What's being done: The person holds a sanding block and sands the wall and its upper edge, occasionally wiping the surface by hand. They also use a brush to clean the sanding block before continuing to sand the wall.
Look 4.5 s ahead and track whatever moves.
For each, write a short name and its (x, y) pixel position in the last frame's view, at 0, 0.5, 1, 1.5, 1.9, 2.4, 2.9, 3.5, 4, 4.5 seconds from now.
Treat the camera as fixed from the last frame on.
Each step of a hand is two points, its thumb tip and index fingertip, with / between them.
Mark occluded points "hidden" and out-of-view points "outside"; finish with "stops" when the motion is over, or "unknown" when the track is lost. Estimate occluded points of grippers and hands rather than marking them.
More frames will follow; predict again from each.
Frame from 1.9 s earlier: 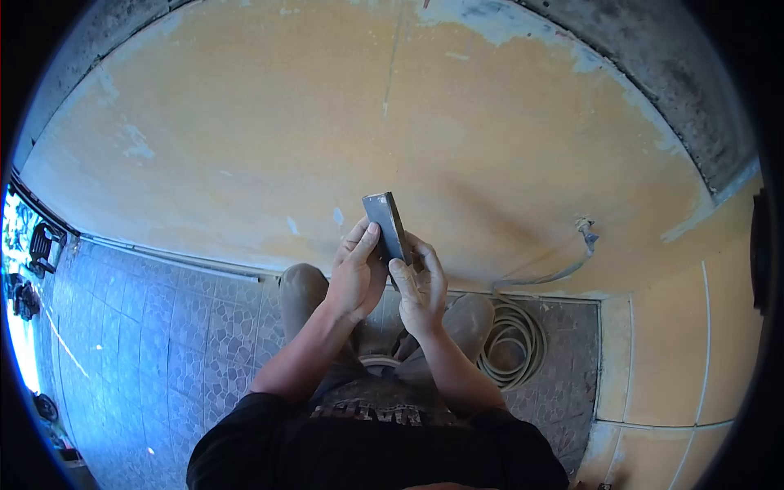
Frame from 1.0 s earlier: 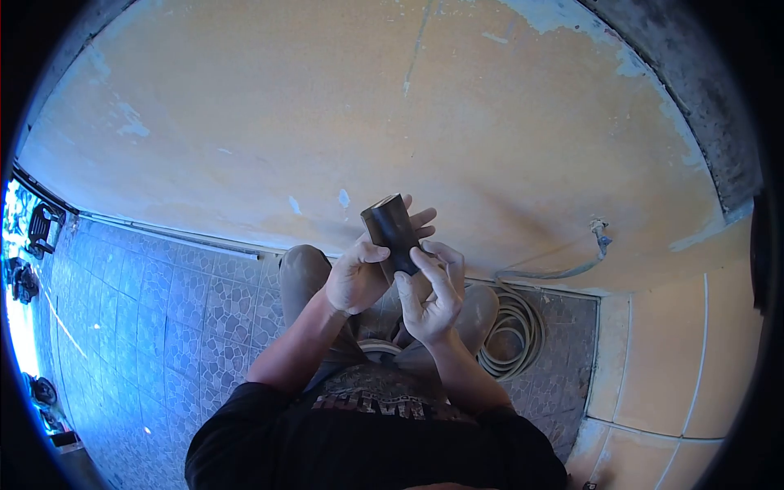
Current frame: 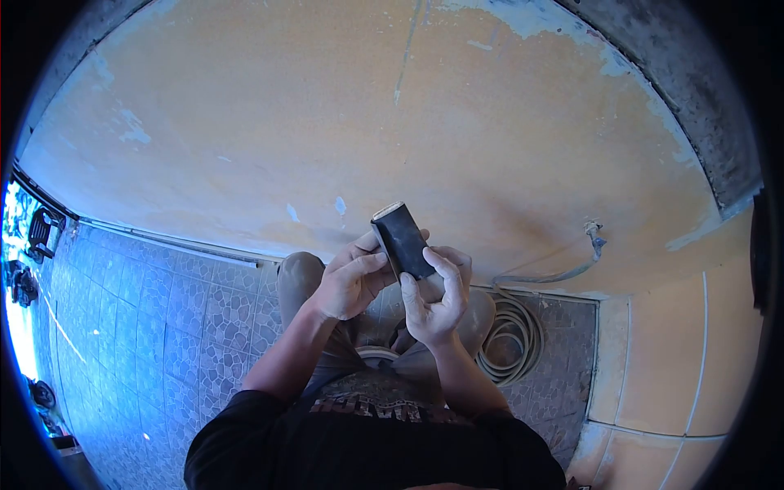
sanding block wrapped in black sandpaper: (403, 243) (399, 243) (397, 243) (395, 242) (409, 247) (402, 251) (401, 254) (402, 259) (390, 266) (399, 259)
left hand: (379, 246)/(409, 222) (385, 254)/(377, 193) (387, 254)/(376, 199) (373, 258)/(368, 204) (375, 238)/(368, 222) (384, 256)/(384, 223) (383, 260)/(386, 224) (380, 261)/(380, 233) (378, 261)/(376, 241) (379, 265)/(377, 219)
right hand: (405, 273)/(429, 246) (406, 281)/(421, 252) (387, 279)/(410, 250) (409, 275)/(418, 239) (433, 262)/(422, 239) (398, 287)/(420, 235) (399, 281)/(415, 242) (407, 282)/(413, 243) (409, 278)/(398, 257) (402, 280)/(418, 245)

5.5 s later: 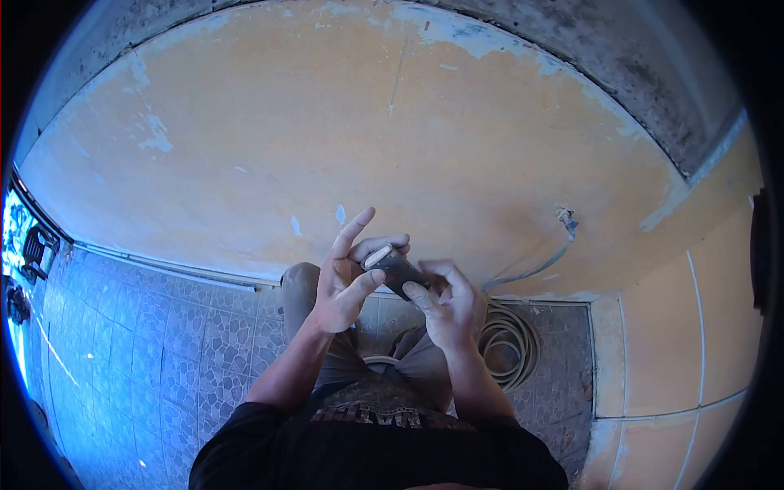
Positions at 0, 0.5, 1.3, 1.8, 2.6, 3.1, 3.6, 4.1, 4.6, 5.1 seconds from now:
sanding block wrapped in black sandpaper: (397, 272) (405, 337) (519, 202) (470, 202) (581, 81) (550, 91) (524, 121) (513, 155) (500, 178) (471, 192)
left hand: (381, 272)/(367, 209) (403, 317)/(412, 246) (419, 59)/(432, 14) (409, 31)/outside (413, 27)/outside (461, 49)/(457, 9) stops
right hand: (409, 282)/(420, 262) (430, 339)/(410, 317) (506, 209)/(535, 197) (458, 202)/(472, 192) (576, 76)/(593, 63) (540, 88)/(557, 72) (513, 116)/(529, 100) (503, 149)/(524, 138) (489, 173)/(522, 168) (462, 189)/(488, 181)

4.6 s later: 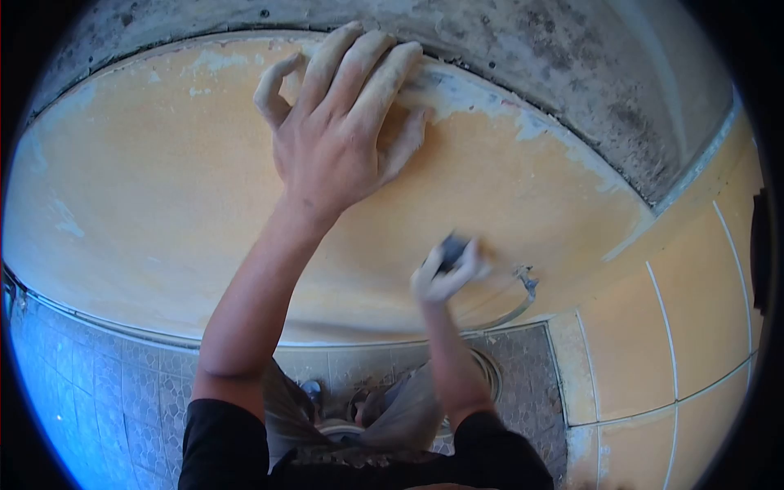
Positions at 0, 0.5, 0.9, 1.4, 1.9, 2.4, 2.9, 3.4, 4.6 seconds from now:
sanding block wrapped in black sandpaper: (452, 254) (419, 271) (425, 266) (426, 246) (459, 190) (493, 128) (490, 106) (482, 102) (432, 155)
left hand: (409, 106)/(408, 52) (408, 104)/(409, 47) (337, 76)/(310, 16) (337, 76)/(309, 27) (332, 79)/(310, 28) (332, 81)/(311, 28) (328, 82)/(311, 29) (328, 84)/(307, 30) (308, 86)/(307, 32)
right hand: (439, 246)/(479, 240) (408, 266)/(438, 256) (415, 262)/(432, 256) (415, 239)/(434, 232) (448, 183)/(478, 168) (464, 125)/(502, 109) (454, 107)/(496, 88) (441, 107)/(485, 88) (402, 146)/(444, 132)

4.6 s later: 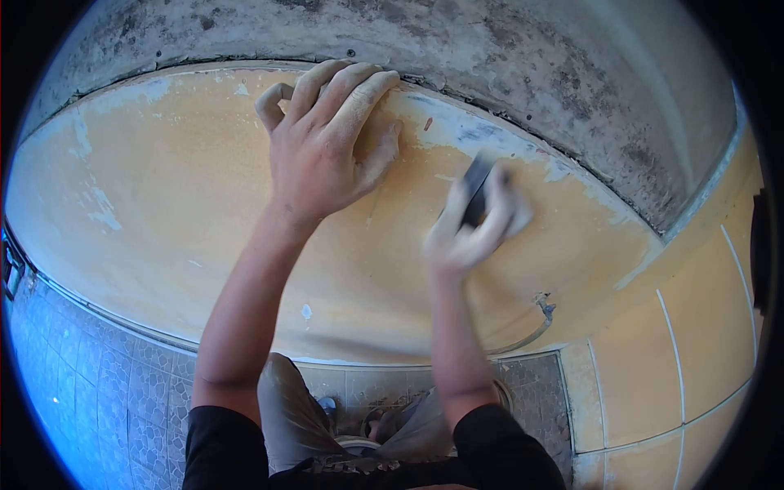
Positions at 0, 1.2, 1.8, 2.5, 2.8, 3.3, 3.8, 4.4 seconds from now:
sanding block wrapped in black sandpaper: (478, 191) (414, 280) (393, 294) (434, 224) (416, 254) (438, 163) (454, 121) (426, 148)
left hand: (384, 124)/(391, 78) (360, 118)/(359, 72) (360, 115)/(361, 69) (361, 118)/(359, 70) (308, 104)/(311, 60) (307, 106)/(300, 63) (305, 107)/(300, 60) (299, 112)/(298, 65)
right hand: (453, 183)/(489, 173) (399, 275)/(411, 263) (382, 288)/(392, 277) (420, 221)/(440, 201) (397, 253)/(412, 238) (418, 160)/(438, 133) (424, 130)/(446, 98) (397, 145)/(423, 118)

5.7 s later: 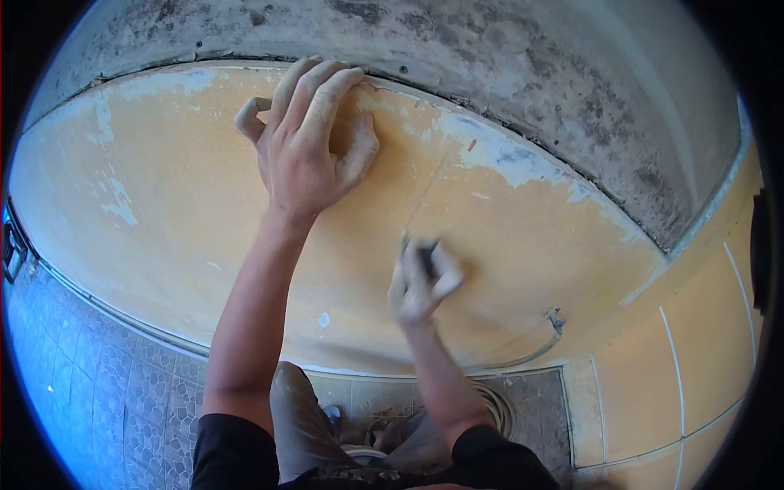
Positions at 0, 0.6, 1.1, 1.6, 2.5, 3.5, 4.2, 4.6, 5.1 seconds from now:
sanding block wrapped in black sandpaper: (421, 261) (471, 172) (451, 220) (447, 248) (442, 295) (487, 278) (563, 194) (495, 254) (488, 243)
right hand: (405, 256)/(410, 242) (440, 181)/(464, 155) (426, 222)/(444, 202) (425, 249)/(444, 233) (440, 283)/(461, 269) (483, 265)/(508, 252) (542, 195)/(572, 178) (488, 244)/(513, 229) (476, 228)/(505, 212)

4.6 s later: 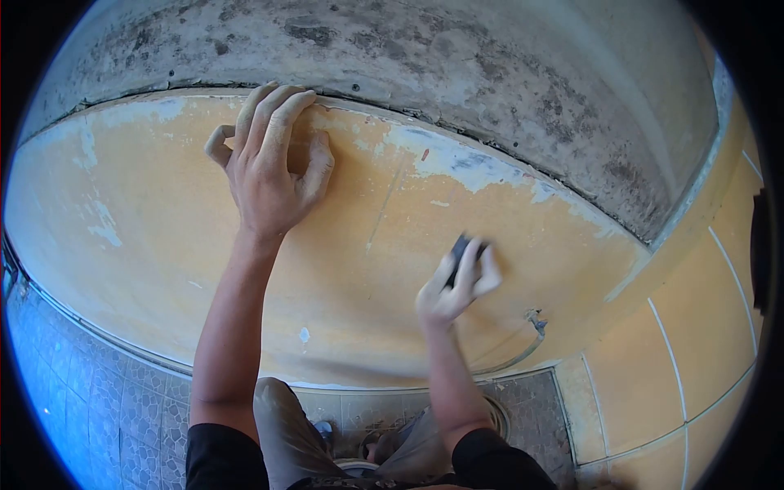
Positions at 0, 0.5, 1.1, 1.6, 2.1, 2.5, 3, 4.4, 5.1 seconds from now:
sanding block wrapped in black sandpaper: (462, 260) (453, 250) (547, 204) (557, 199) (534, 243) (474, 308) (466, 309) (504, 269) (442, 311)
right hand: (454, 251)/(479, 234) (440, 235)/(467, 218) (529, 207)/(555, 192) (541, 200)/(566, 184) (521, 242)/(547, 229) (469, 299)/(492, 287) (466, 295)/(492, 283) (494, 275)/(516, 260) (435, 305)/(453, 299)

